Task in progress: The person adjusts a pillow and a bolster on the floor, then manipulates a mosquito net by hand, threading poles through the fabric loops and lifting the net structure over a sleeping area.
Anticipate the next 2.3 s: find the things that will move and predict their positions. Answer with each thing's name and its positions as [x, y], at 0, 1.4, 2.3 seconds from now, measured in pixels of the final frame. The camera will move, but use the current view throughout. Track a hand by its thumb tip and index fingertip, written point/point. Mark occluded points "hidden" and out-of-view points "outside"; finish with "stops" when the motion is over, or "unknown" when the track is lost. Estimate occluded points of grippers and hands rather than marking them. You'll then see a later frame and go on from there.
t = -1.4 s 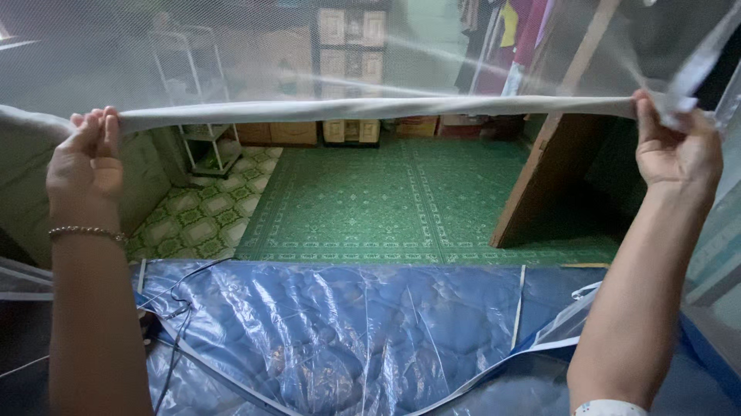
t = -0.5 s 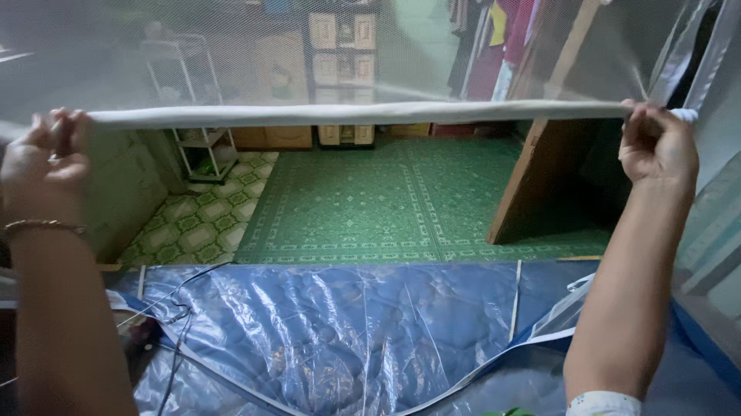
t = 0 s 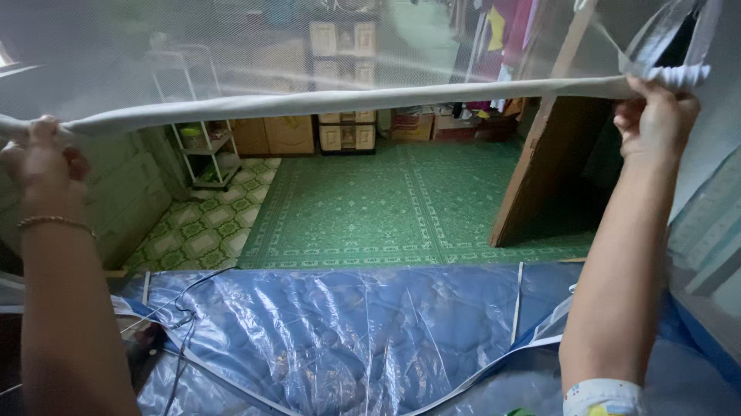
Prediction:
white mesh mosquito net flap: [359, 99] [363, 55] [356, 38]
left hand: [47, 119]/[57, 128] [37, 58]/[42, 57] [8, 46]/[26, 43]
right hand: [637, 75]/[647, 78] [690, 62]/[686, 61] [693, 51]/[696, 39]

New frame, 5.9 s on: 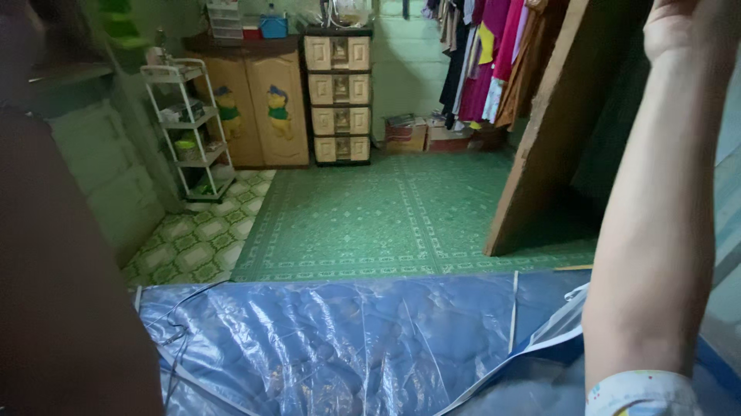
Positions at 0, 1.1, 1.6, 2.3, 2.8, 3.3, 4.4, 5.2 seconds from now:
white mesh mosquito net flap: hidden hidden hidden [688, 25] [671, 35] [689, 46] [144, 48] [79, 45]

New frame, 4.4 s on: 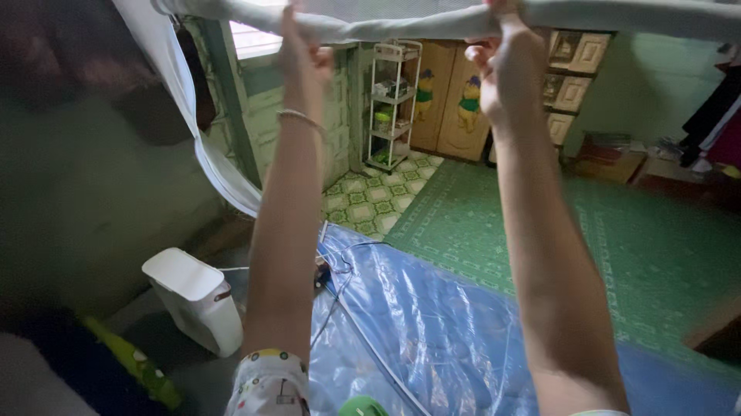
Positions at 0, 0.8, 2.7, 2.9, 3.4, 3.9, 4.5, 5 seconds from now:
white mesh mosquito net flap: [452, 22] [397, 16] [495, 12] [456, 38] [402, 36] [404, 41] [404, 49] [418, 62]
left hand: [288, 4]/[311, 16] [220, 26]/[220, 24] [159, 8]/[163, 11] [163, 15]/[173, 22] [212, 29]/[187, 26] [182, 24]/[182, 30] [190, 37]/[189, 31] [187, 41]/[191, 32]
right hand: outside/[489, 8] [464, 9]/outside outside/[388, 1] [273, 18]/[270, 21] [182, 26]/[216, 36] [215, 51]/[210, 46] [214, 55]/[218, 44] [223, 43]/[227, 33]

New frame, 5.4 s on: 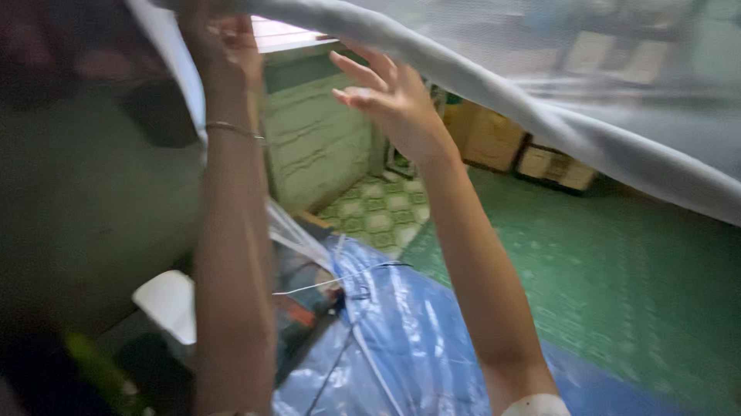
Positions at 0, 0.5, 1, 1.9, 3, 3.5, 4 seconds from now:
white mesh mosquito net flap: [521, 106] [608, 174] outside outside outside outside outside
left hand: [195, 5]/[198, 6] outside [640, 104]/[638, 114] outside outside outside outside
right hand: [353, 95]/[356, 41] [697, 249]/outside outside outside unknown

